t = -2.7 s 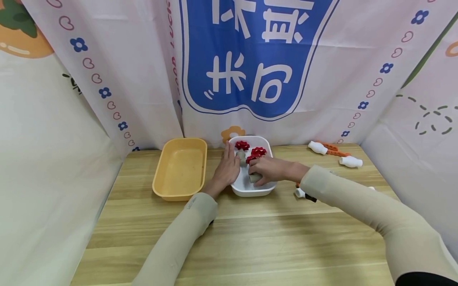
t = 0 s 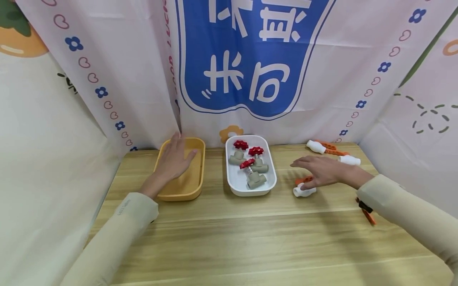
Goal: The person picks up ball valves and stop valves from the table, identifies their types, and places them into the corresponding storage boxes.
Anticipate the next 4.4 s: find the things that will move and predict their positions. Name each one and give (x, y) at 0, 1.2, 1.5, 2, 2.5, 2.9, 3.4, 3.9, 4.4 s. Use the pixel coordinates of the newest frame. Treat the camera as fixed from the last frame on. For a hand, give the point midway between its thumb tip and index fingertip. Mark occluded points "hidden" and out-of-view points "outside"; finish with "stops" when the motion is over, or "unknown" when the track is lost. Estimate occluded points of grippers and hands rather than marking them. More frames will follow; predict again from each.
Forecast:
yellow plastic storage box: (180, 168) (180, 168) (180, 168) (184, 168) (189, 168) (197, 167) (204, 166) stops
white ball valve with orange lever: (304, 188) (304, 188) (303, 188) (303, 188) (303, 187) (302, 186) (302, 184) (302, 180) (300, 172)
left hand: (184, 141) (165, 151) (165, 151) unknown
right hand: (289, 177) (292, 185) (292, 186) (292, 188) (291, 187) (292, 187) (291, 183) (293, 180) (289, 173)

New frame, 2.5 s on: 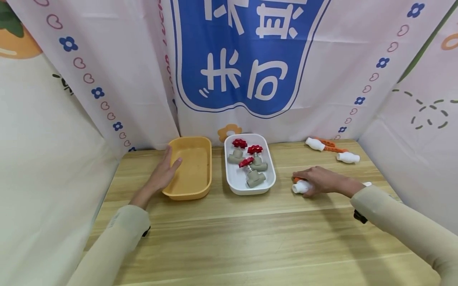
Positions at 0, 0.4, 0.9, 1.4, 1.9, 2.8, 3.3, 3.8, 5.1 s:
yellow plastic storage box: (188, 168) (196, 167) (203, 166) stops
white ball valve with orange lever: (302, 185) (302, 184) (301, 182) (301, 178) (299, 170) (286, 158) (272, 153) (256, 150) (224, 146)
left hand: (169, 151) (174, 150) (180, 150) stops
right hand: (291, 186) (291, 185) (291, 182) (292, 178) (289, 171) (276, 159) (262, 155) (247, 153) (216, 147)

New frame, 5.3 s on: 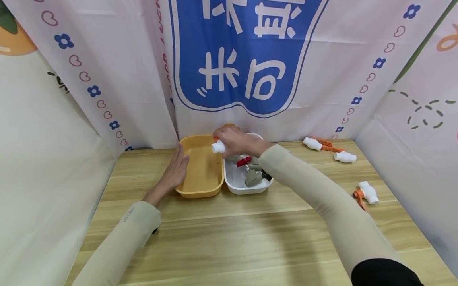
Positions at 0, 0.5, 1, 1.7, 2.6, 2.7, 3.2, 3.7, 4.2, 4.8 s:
white ball valve with orange lever: (220, 145) (214, 145) (207, 146) (199, 148) (195, 153) stops
right hand: (211, 147) (206, 147) (199, 149) (193, 150) (192, 153) (190, 152) (189, 147) (189, 148) (195, 148) (204, 147)

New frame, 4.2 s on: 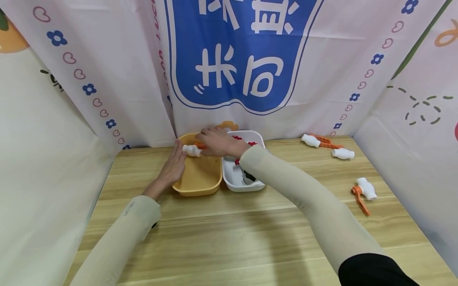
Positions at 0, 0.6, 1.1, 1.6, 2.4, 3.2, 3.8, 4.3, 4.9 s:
right hand: (193, 146) (202, 145) (215, 147) (233, 148) (254, 155) (284, 158) (306, 163) (318, 166) (332, 177)

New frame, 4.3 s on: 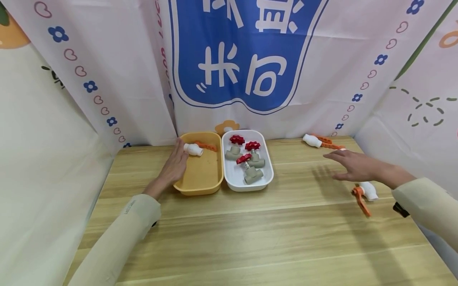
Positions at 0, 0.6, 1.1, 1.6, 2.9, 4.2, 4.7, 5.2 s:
white ball valve with orange lever: (365, 192) (365, 192) (365, 192) (364, 191) (362, 191) (343, 178) (329, 171) (312, 164)
right hand: (319, 167) (334, 177) (345, 185) (349, 192) (352, 193) (330, 180) (315, 173) (299, 166)

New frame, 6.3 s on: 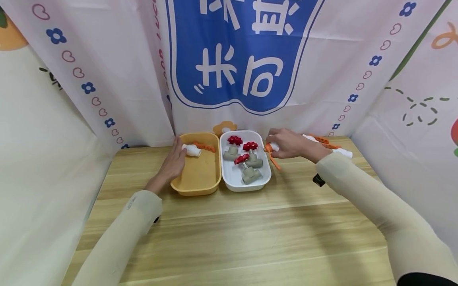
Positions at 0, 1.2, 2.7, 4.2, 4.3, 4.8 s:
white ball valve with orange lever: (273, 149) (230, 142) (205, 144) (208, 157) stops
right hand: (263, 151) (219, 144) (198, 147) (199, 141) (200, 141) (201, 138)

